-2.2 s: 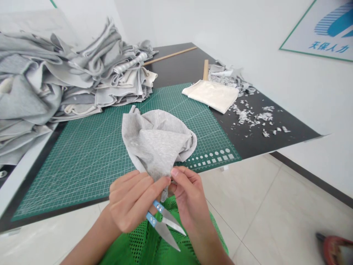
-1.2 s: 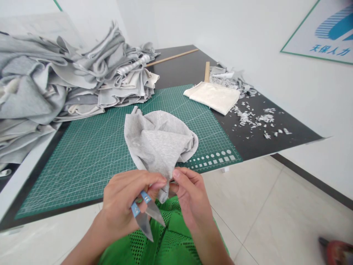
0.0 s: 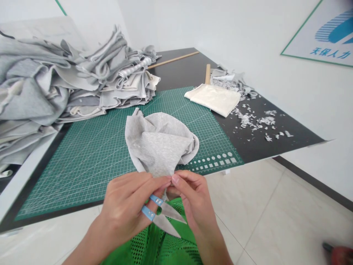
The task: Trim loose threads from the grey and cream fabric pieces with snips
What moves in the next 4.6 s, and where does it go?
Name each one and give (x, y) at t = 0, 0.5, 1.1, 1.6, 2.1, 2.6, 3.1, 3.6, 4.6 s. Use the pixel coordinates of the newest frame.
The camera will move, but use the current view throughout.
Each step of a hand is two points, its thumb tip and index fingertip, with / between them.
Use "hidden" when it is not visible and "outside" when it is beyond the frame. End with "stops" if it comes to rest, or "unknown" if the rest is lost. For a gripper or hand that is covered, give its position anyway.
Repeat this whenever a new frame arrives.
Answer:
blue-handled thread snips: (157, 213) (162, 209) (134, 187) (120, 182) (131, 183) (145, 168) (137, 162) (135, 159) (149, 201)
left hand: (162, 188)/(171, 181) (163, 186)/(169, 182) (160, 176)/(160, 181) (145, 175)/(145, 178) (152, 176)/(156, 170) (157, 166)/(160, 153) (149, 160)/(150, 147) (149, 157)/(150, 147) (159, 178)/(167, 170)
right hand: (173, 175)/(170, 178) (171, 174)/(172, 176) (173, 173)/(172, 175) (176, 172)/(173, 175) (178, 173)/(172, 178) (175, 168)/(172, 162) (175, 154)/(173, 152) (177, 157)/(175, 156) (172, 166)/(171, 162)

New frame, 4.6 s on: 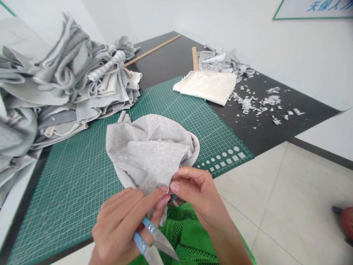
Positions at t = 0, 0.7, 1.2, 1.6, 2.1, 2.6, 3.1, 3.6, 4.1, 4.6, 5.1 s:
blue-handled thread snips: (149, 241) (153, 239) (146, 240) (163, 246) (154, 243) (128, 224) (140, 232) (129, 223) (121, 227) (141, 262) outside
left hand: (158, 199)/(165, 191) (156, 200)/(163, 194) (156, 197)/(162, 196) (158, 206)/(165, 195) (157, 194)/(161, 194) (158, 190)/(161, 194) (161, 195)/(163, 195) (159, 195)/(162, 197) (155, 199)/(156, 201) (160, 209)/(161, 201) (154, 215)/(159, 208)
right hand: (171, 185)/(169, 180) (167, 190)/(170, 184) (167, 193)/(170, 181) (165, 195)/(170, 182) (167, 196)/(172, 186) (166, 192)/(171, 184) (160, 215)/(164, 194) (163, 210)/(172, 195) (161, 216)/(169, 196) (164, 209)/(166, 201) (167, 207)/(163, 210)

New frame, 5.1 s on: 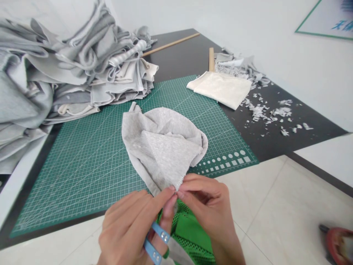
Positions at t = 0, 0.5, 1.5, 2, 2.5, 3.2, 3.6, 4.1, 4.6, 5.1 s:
blue-handled thread snips: (161, 247) (162, 250) (143, 230) hidden hidden (263, 34) (285, 66) (259, 83) (176, 211) (174, 220)
grey fabric piece: (164, 146) (164, 146) (163, 149) (162, 152) (162, 151) (179, 160) (185, 155) (184, 157) (172, 150) (161, 157)
left hand: (165, 198)/(171, 192) (165, 200)/(169, 197) (157, 188)/(157, 195) unknown
right hand: (176, 193)/(175, 194) (174, 194)/(173, 198) (174, 202)/(168, 202) (176, 200)/(171, 199) (180, 193)/(179, 192) (185, 197)/(182, 194) (191, 198)/(190, 201) (183, 201)/(189, 198) (187, 194)/(187, 183) (178, 193)/(185, 189)

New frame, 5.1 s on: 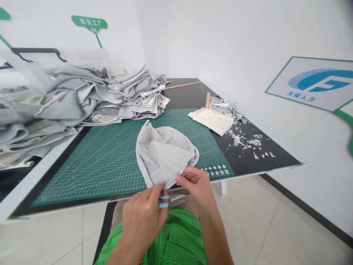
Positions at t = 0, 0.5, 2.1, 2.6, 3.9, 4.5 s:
blue-handled thread snips: (168, 202) (148, 225) hidden (148, 211) (157, 225) (156, 229)
left hand: (162, 194)/(165, 191) (156, 203)/(161, 199) unknown
right hand: (174, 177)/(178, 178) (176, 177)/(175, 176) (178, 182)/(178, 186) (177, 183)/(176, 183) (168, 200)/(170, 190) (167, 202)/(170, 193)

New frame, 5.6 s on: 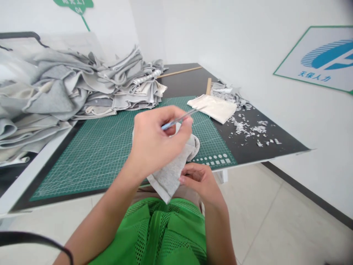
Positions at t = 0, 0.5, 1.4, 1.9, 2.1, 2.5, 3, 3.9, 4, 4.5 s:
blue-handled thread snips: (178, 120) (175, 132) (173, 143) (163, 140) (159, 134) (151, 129) (141, 126) (125, 118) (128, 119) (131, 121)
grey fabric piece: (170, 168) (181, 158) (165, 157) (157, 146) (153, 139) (146, 132) (145, 134) (146, 128) stops
right hand: (178, 183)/(180, 173) (191, 175)/(189, 168) (183, 178)/(177, 165) (175, 131)/(177, 132) (173, 122)/(173, 124) (167, 111)/(166, 110) (161, 128)/(160, 130) (187, 113)/(184, 115) (191, 111)/(189, 113) (175, 114)/(174, 110)

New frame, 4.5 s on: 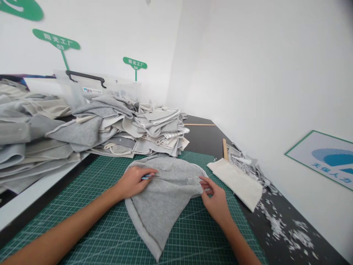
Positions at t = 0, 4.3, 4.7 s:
blue-handled thread snips: (148, 177) (138, 171) (194, 184)
grey fabric piece: (162, 193) (218, 148) (225, 184)
left hand: (154, 177)/(155, 171) (155, 180)/(155, 171) (215, 201)/(186, 151)
right hand: (201, 185)/(199, 178) (239, 91)/(239, 89) (229, 104)/(228, 110)

